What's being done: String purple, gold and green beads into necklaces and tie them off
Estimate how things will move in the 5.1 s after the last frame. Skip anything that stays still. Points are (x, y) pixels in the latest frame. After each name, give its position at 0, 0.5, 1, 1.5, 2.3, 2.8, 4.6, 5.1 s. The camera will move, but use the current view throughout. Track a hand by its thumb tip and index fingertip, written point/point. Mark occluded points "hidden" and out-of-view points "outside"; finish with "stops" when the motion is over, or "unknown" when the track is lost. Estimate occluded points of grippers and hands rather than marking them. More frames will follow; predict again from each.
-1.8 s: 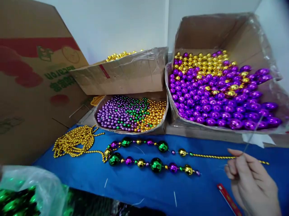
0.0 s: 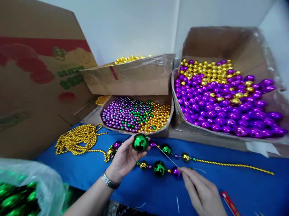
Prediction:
long beading needle: (168, 157) (193, 156) (188, 162) (183, 169) (187, 173) hidden hidden hidden
large green bead: (140, 143) (165, 150) (163, 146) (168, 145) (180, 158) (187, 163) hidden hidden
left hand: (136, 136)/(143, 135) (160, 145)/(165, 143) (161, 143)/(163, 143) (165, 143)/(167, 141) (183, 167)/(178, 149) (191, 177)/(185, 155) (150, 118)/(151, 119) (143, 123)/(143, 124)
right hand: (186, 180)/(179, 170) (205, 187)/(201, 175) unknown

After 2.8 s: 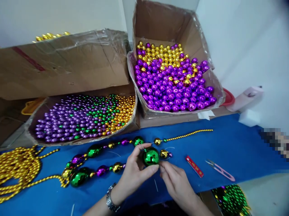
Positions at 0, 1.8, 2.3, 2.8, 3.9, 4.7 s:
long beading needle: hidden hidden hidden (154, 139) (149, 137) (159, 135)
large green bead: (150, 157) hidden hidden (165, 154) (160, 150) (173, 149)
small gold bead: hidden hidden hidden hidden (139, 126) (152, 127)
left hand: (157, 167)/(151, 146) (114, 117)/(115, 118) (105, 126)/(106, 126) (105, 126)/(107, 126) (138, 125)/(139, 122) (152, 128)/(152, 125)

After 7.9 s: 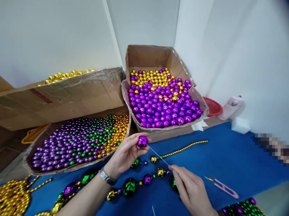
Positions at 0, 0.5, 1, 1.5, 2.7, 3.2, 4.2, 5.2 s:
long beading needle: (159, 156) (162, 161) (162, 166) (160, 148) (180, 135) (165, 143) (151, 153) (156, 153)
medium purple bead: (142, 142) (149, 151) (152, 157) (168, 164) (184, 152) (173, 160) (163, 167) (167, 165)
small gold bead: hidden hidden hidden hidden hidden (129, 133) (142, 143) (149, 145)
left hand: (139, 138)/(147, 134) (152, 154)/(155, 142) (156, 159)/(156, 150) (123, 141)/(126, 135) (120, 136)/(122, 135) (126, 132)/(130, 130) (143, 144)/(142, 141) (151, 147)/(149, 140)
right hand: (177, 175)/(169, 168) (175, 175)/(167, 169) (170, 178)/(163, 173) (173, 174)/(170, 178) (185, 166)/(182, 165) (178, 173)/(175, 176) (173, 178)/(167, 176) (177, 176)/(171, 174)

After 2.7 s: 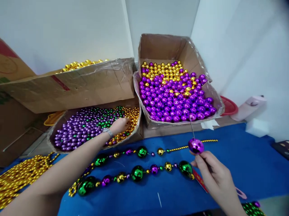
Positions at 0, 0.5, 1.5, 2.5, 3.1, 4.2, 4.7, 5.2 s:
long beading needle: (192, 129) (176, 136) (160, 144) (166, 144) (169, 141) (157, 143) (162, 144) (165, 143)
medium purple bead: (196, 146) (183, 152) (172, 158) (176, 156) (180, 156) (169, 157) (173, 157) (177, 157)
small gold bead: hidden (141, 123) (154, 133) (161, 136) hidden hidden hidden hidden
small green bead: hidden hidden hidden hidden hidden (137, 122) (153, 134) (158, 132)
left hand: (130, 126)/(131, 125) (139, 121)/(142, 120) (154, 134)/(153, 131) (163, 137)/(161, 131) (125, 119)/(125, 118) (136, 122)/(139, 120) (152, 133)/(155, 130) (159, 134)/(160, 128)
right hand: (196, 159)/(192, 158) (188, 165)/(184, 168) (182, 170)/(176, 167) (186, 168)/(180, 165) (189, 169)/(183, 164) (178, 169)/(173, 168) (182, 168)/(176, 167) (187, 168)/(180, 164)

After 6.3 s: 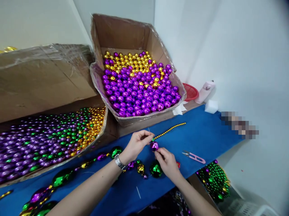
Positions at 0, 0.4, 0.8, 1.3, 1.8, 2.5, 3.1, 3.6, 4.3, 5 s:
long beading needle: (149, 132) (160, 136) (166, 130) (175, 122) (185, 112) (205, 102) (210, 94) (241, 98) (204, 135) hidden
purple, gold and green bead necklace: (130, 166) (141, 165) (142, 166) (142, 165) (142, 167) (139, 172) (138, 172) (127, 167) (129, 166) (129, 166)
large green bead: (156, 169) (156, 169) (156, 169) (156, 169) (156, 169) (156, 169) (148, 166) (154, 160) (148, 154) (148, 153)
medium purple bead: (154, 146) (157, 153) (161, 153) (163, 149) (160, 151) (157, 152) (154, 152) (155, 150) (145, 142) (145, 141)
small green bead: (153, 140) hidden hidden hidden hidden (163, 146) (160, 149) hidden hidden hidden
left hand: (154, 136)/(155, 138) (160, 140)/(161, 143) (165, 142)/(166, 145) (167, 140)/(167, 143) (169, 140)/(169, 142) (168, 153)/(169, 146) (165, 139)/(167, 144) (154, 137)/(154, 141) (148, 117)/(146, 120) (146, 117)/(145, 121)
right hand: (157, 152)/(154, 155) (165, 143)/(162, 137) (169, 133)/(167, 132) (171, 133)/(168, 133) (173, 129)/(171, 131) (189, 117)/(185, 118) (189, 111)/(185, 112) (219, 107)/(214, 107) (210, 146)/(212, 144) (184, 124)/(185, 121)

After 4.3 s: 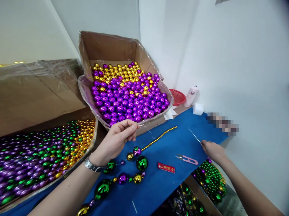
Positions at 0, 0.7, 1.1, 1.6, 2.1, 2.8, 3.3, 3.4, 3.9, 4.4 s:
long beading needle: (195, 137) hidden hidden hidden hidden (197, 144) stops
purple, gold and green bead necklace: (122, 179) (124, 178) (121, 180) (113, 191) (107, 197) outside outside (98, 184) (110, 198) (117, 189)
large green bead: (142, 163) (145, 160) (138, 165) (124, 177) (106, 195) hidden hidden hidden (120, 193) (129, 180)
medium purple bead: (137, 151) (137, 150) (134, 153) hidden hidden (118, 191) hidden hidden hidden (126, 168)
left hand: (138, 126)/(137, 129) (137, 127)/(136, 130) (133, 127)/(132, 132) (149, 142)/(148, 145) (145, 141)/(143, 146) (147, 119)/(145, 130) (156, 166)/(154, 172) (164, 169)/(161, 175) (146, 152)/(144, 159) (143, 150)/(145, 150)
right hand: (202, 147)/(204, 145) (176, 128)/(177, 125) (170, 128)/(167, 125) (146, 139)/(137, 136) (153, 131)/(155, 141) unknown

